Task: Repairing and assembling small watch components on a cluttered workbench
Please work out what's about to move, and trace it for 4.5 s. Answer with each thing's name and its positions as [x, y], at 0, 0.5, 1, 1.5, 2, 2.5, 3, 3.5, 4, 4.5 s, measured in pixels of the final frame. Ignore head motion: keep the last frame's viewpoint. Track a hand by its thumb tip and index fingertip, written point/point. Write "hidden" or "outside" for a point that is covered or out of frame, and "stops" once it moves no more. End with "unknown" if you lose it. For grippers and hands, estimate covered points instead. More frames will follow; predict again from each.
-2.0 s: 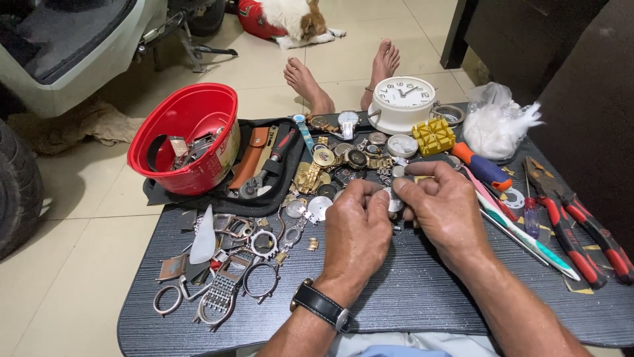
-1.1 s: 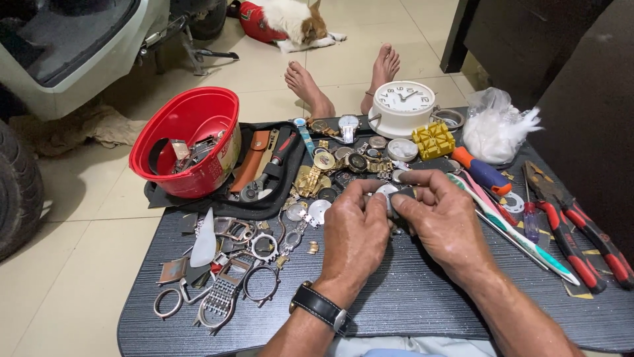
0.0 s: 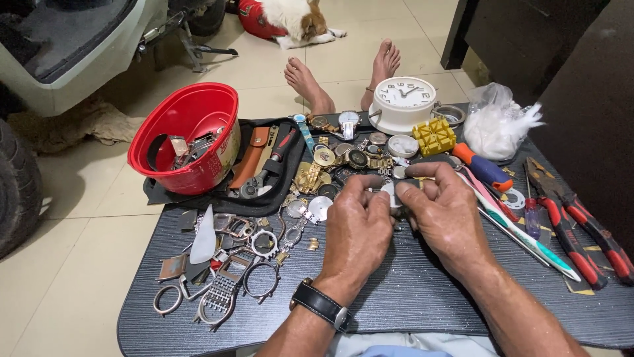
small dark sandpaper piece with yellow backing: [407, 183] [412, 183] [402, 187] [401, 195] [406, 183] [405, 191] [404, 190] [413, 183] [402, 196] [407, 190]
right hand: [403, 189]/[410, 171] [409, 189]/[409, 173] [400, 192]/[402, 177] [391, 196]/[398, 175] [402, 187]/[407, 171] [394, 197]/[402, 174] [398, 194]/[406, 177] [405, 189]/[413, 170] [393, 201]/[406, 174] [398, 194]/[409, 171]

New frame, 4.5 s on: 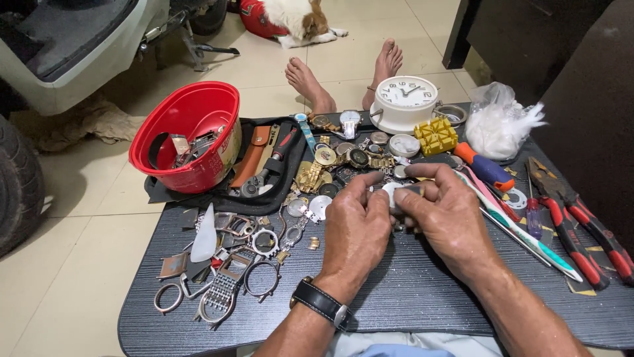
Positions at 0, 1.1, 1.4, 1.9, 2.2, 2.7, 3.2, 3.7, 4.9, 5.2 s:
left hand: [377, 194]/[381, 178] [372, 196]/[379, 183] [381, 197]/[385, 190] [383, 200]/[397, 180] [376, 194]/[380, 180] [374, 196]/[383, 183] [378, 196]/[381, 186] stops
right hand: [398, 193]/[410, 170] [392, 198]/[403, 175] [403, 188]/[408, 171] [402, 192]/[411, 170] [398, 195]/[402, 179] [403, 193]/[407, 171] [399, 191]/[405, 175] [408, 187]/[416, 171] stops

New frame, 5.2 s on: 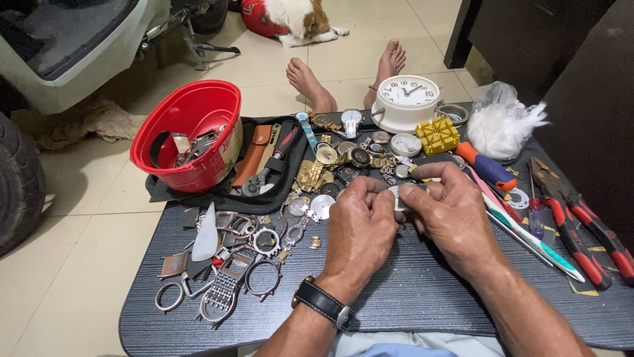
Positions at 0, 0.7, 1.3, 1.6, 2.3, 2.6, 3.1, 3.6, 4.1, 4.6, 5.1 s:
left hand: [381, 196]/[385, 190] [376, 192]/[382, 177] [377, 195]/[386, 184] [376, 193]/[381, 182] [382, 195]/[390, 187] [381, 195]/[389, 188] [378, 193]/[384, 182] [382, 194]/[393, 189] [380, 195]/[381, 175] stops
right hand: [406, 189]/[415, 173] [400, 190]/[406, 177] [403, 190]/[413, 172] [398, 197]/[411, 176] [409, 188]/[419, 171] [405, 189]/[417, 174] [424, 174]/[432, 165] [406, 185]/[415, 170] [406, 192]/[414, 176] stops

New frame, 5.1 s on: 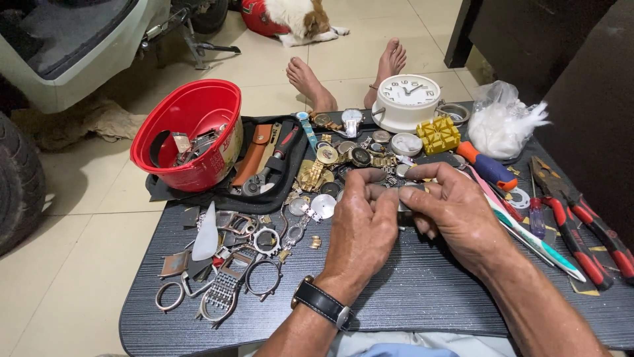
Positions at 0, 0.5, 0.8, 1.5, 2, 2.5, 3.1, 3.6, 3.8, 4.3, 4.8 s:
round silver-white watch dial: [402, 203] [393, 203] [397, 205] [388, 194] [390, 191] [393, 192] [401, 196] [389, 190] [397, 195] [404, 200] [400, 197]
left hand: [381, 194]/[379, 173] [374, 196]/[377, 174] [376, 195]/[381, 173] [372, 192]/[375, 170] [377, 193]/[384, 179] [381, 195]/[388, 181] [386, 197]/[389, 181] [378, 193]/[384, 180] [385, 193]/[391, 186] [384, 195]/[387, 189] [383, 194]/[393, 183]

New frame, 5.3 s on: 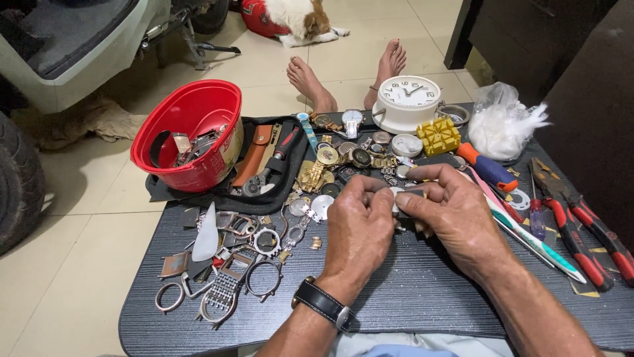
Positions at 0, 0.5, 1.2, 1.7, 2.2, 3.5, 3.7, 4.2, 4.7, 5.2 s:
small dark sandpaper piece with yellow backing: [411, 193] [409, 196] [410, 195] [406, 196] [412, 188] [410, 188] [409, 189] [410, 196] [406, 189] [413, 180]
left hand: [380, 194]/[384, 188] [378, 195]/[386, 186] [379, 195]/[389, 186] [377, 194]/[386, 184] [381, 195]/[392, 189] [378, 197]/[386, 185] [377, 197]/[387, 185] [376, 195]/[378, 174] [379, 196]/[382, 176] [380, 198]/[388, 179]
right hand: [401, 199]/[413, 175] [399, 203]/[409, 183] [399, 201]/[409, 176] [395, 203]/[408, 177] [401, 190]/[414, 174] [402, 191]/[413, 174] [398, 195]/[414, 174] [397, 202]/[409, 177] [399, 196]/[408, 180] [407, 184]/[416, 174]

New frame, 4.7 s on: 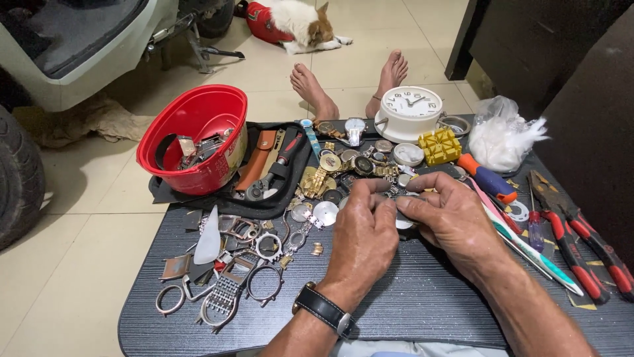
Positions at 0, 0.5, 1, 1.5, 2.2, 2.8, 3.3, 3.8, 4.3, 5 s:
round silver-white watch dial: [402, 217] [401, 208] [408, 207] [396, 203] [402, 206] [398, 208] [382, 200] [378, 197] [347, 182] [375, 197]
small dark sandpaper piece with yellow backing: [408, 196] [415, 189] [416, 181] [414, 194] [417, 195] [413, 199] [398, 197] [393, 194] [377, 220] [394, 196]
left hand: [382, 203]/[384, 183] [383, 205]/[390, 186] [394, 208]/[395, 186] [383, 203]/[393, 191] [387, 202]/[394, 193] [382, 203]/[390, 196] [369, 202]/[380, 196] [363, 199]/[375, 194] [334, 183]/[342, 177] [359, 194]/[368, 189]
right hand: [401, 204]/[410, 188] [410, 192]/[418, 182] [417, 188]/[423, 179] [406, 197]/[416, 182] [405, 197]/[415, 183] [403, 201]/[413, 185] [388, 203]/[388, 187] [379, 196]/[384, 186] [375, 220]/[373, 207] [399, 185]/[396, 176]

